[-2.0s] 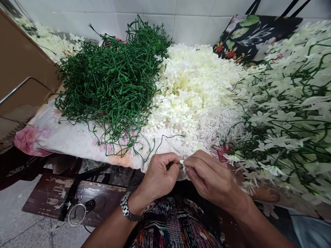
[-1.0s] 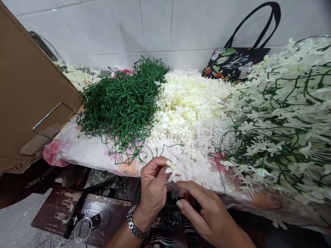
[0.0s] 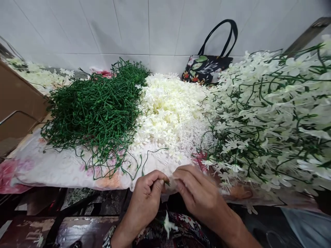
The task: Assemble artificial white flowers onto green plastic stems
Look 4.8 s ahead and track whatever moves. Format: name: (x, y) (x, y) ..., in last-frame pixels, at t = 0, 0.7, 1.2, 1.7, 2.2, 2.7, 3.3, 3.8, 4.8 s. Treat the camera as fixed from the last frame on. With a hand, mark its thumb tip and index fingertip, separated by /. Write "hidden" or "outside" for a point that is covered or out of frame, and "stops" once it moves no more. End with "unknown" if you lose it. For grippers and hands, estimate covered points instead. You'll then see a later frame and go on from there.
green plastic stem with white flower: (162, 200) (162, 205) (164, 205) (150, 204) (146, 203) (140, 203) (157, 202) (159, 197) (154, 206)
white artificial flower: hidden (176, 167) (172, 174) (153, 171) (149, 173) (144, 175) (164, 176) (163, 179) (162, 180)
left hand: (165, 178)/(170, 186) (174, 171)/(169, 170) (173, 176)/(170, 172) (157, 172)/(153, 170) (153, 174)/(148, 172) (150, 176)/(146, 174) (160, 175)/(165, 181) (158, 178)/(165, 184) (158, 177)/(161, 178)
right hand: (180, 177)/(173, 178) (189, 165)/(182, 168) (180, 176)/(174, 177) (189, 159)/(185, 157) (199, 168)/(189, 167) (169, 162)/(169, 170) (173, 171)/(171, 180) (171, 175)/(166, 179) (173, 180)/(168, 185)

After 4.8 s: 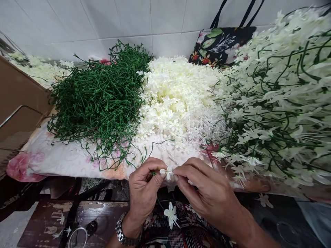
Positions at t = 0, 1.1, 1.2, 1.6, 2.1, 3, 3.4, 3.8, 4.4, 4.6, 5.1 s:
green plastic stem with white flower: (159, 200) (163, 202) (164, 205) (161, 203) (173, 192) (170, 189) (167, 198) (165, 202) (172, 192) (170, 192) (173, 188)
white artificial flower: (167, 173) (171, 175) (172, 177) (179, 172) (175, 174) (171, 167) (173, 168) (174, 172) (176, 170) (178, 171) (175, 169)
left hand: (163, 170)/(166, 171) (170, 173)/(172, 178) (172, 175)/(172, 179) (164, 169)/(172, 171) (170, 172)/(174, 176) (170, 168)/(172, 180) (171, 168)/(176, 175) (169, 168)/(174, 173) (171, 170)/(177, 167) (170, 169)/(176, 173) (167, 169)/(172, 176)
right hand: (180, 174)/(174, 179) (175, 183)/(173, 169) (175, 183)/(172, 169) (186, 172)/(184, 177) (182, 174)/(180, 180) (177, 169)/(175, 176) (178, 169)/(174, 172) (179, 179)/(176, 164) (184, 170)/(181, 174) (184, 169)/(180, 174) (180, 168)/(177, 175)

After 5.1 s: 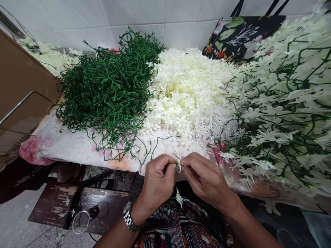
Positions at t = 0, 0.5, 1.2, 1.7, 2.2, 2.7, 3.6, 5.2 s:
green plastic stem with white flower: (176, 183) (176, 182) (174, 185) (179, 174) (178, 169) (172, 185) (166, 203) hidden
green plastic stem: (159, 138) (159, 138) (159, 138) (159, 138) (159, 138) (159, 138) (159, 138) (164, 154)
white artificial flower: (179, 165) (178, 164) (181, 168) (183, 171) (181, 165) (180, 166) (180, 173) hidden
left hand: (170, 165)/(175, 172) (171, 165)/(173, 174) (171, 166)/(175, 172) (173, 170)/(183, 175) (173, 164)/(181, 171) (174, 164)/(174, 169) (183, 172)/(177, 175) (156, 156)/(162, 163)
right hand: (185, 164)/(181, 171) (183, 165)/(180, 171) (191, 172)/(190, 173) (190, 170)/(188, 176) (187, 165)/(184, 170) (190, 169)/(188, 170) (188, 170)/(182, 178) unknown

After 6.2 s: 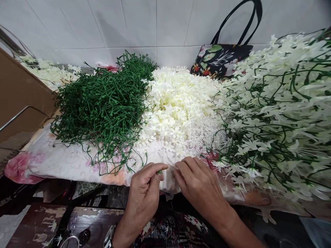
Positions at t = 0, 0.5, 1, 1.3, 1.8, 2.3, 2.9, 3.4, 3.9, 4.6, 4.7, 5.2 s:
green plastic stem: (158, 174) (165, 174) (161, 169) (158, 159) (165, 179) (169, 195) (175, 192) (169, 186) (167, 186) (172, 183) (174, 183) (175, 180)
white artificial flower: hidden hidden hidden hidden (169, 155) (175, 169) (173, 173) (176, 180) (173, 174) (185, 182) (181, 181) (182, 177)
left hand: (159, 171)/(169, 171) (166, 174)/(172, 179) (162, 153)/(168, 153) (162, 146)/(170, 144) (168, 155)/(166, 161) (172, 169)/(171, 173) (177, 174)/(172, 177) (177, 177)/(175, 178) (171, 173)/(170, 176) (177, 179)/(187, 180) (179, 180)/(190, 183) (176, 177)/(179, 179)
right hand: (180, 167)/(179, 175) (183, 174)/(178, 180) (187, 175)/(181, 177) (187, 173)/(183, 177) (195, 173)/(192, 177) (184, 167)/(180, 174) (183, 171)/(176, 178) (184, 177)/(180, 184) (179, 185)/(177, 167) (192, 180)/(189, 186) (192, 182)/(187, 188) (191, 177)/(186, 183)

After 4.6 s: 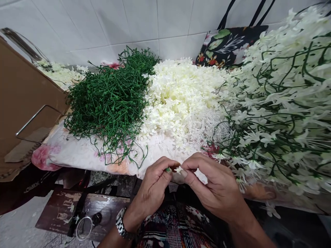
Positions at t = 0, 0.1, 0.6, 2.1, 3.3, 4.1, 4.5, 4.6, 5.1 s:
green plastic stem: (169, 172) (171, 173) (173, 170) (165, 187) (170, 169) (157, 197) (157, 196) (158, 196) (154, 195)
white artificial flower: (179, 170) (177, 171) (179, 168) (171, 162) (174, 164) (167, 170) (169, 169) (170, 169) (150, 161)
left hand: (173, 168)/(183, 170) (175, 169)/(186, 173) (173, 167)/(176, 170) (169, 160)/(169, 166) (169, 163)/(174, 169) (170, 168)/(166, 170) (174, 168)/(169, 173) (175, 167)/(171, 172) (157, 159)/(151, 159)
right hand: (186, 169)/(183, 174) (185, 170)/(180, 176) (187, 166)/(182, 173) (178, 167)/(177, 163) (179, 163)/(174, 166) (177, 171)/(171, 172) (176, 168)/(172, 176) (177, 168)/(173, 174) (177, 197)/(173, 180)

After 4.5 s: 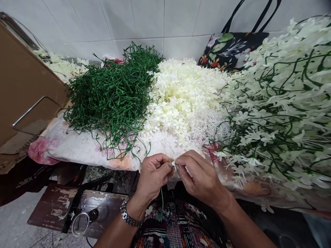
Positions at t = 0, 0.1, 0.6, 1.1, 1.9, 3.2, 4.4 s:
green plastic stem: (162, 189) (163, 189) (160, 188) (157, 175) (175, 171) (164, 160) (161, 166)
white artificial flower: (174, 164) (174, 164) (155, 156) (147, 147) (162, 176) (153, 162) (152, 175)
left hand: (179, 163)/(173, 168) (179, 163)/(175, 168) (163, 154)/(156, 154) (154, 148)/(144, 148) (184, 175)/(187, 177) (173, 160)/(169, 160) (163, 163)/(166, 163)
right hand: (181, 164)/(177, 171) (182, 163)/(177, 169) (183, 190)/(179, 174) (172, 196)/(163, 188) (188, 175)/(178, 175) (182, 168)/(174, 164) (179, 161)/(176, 169)

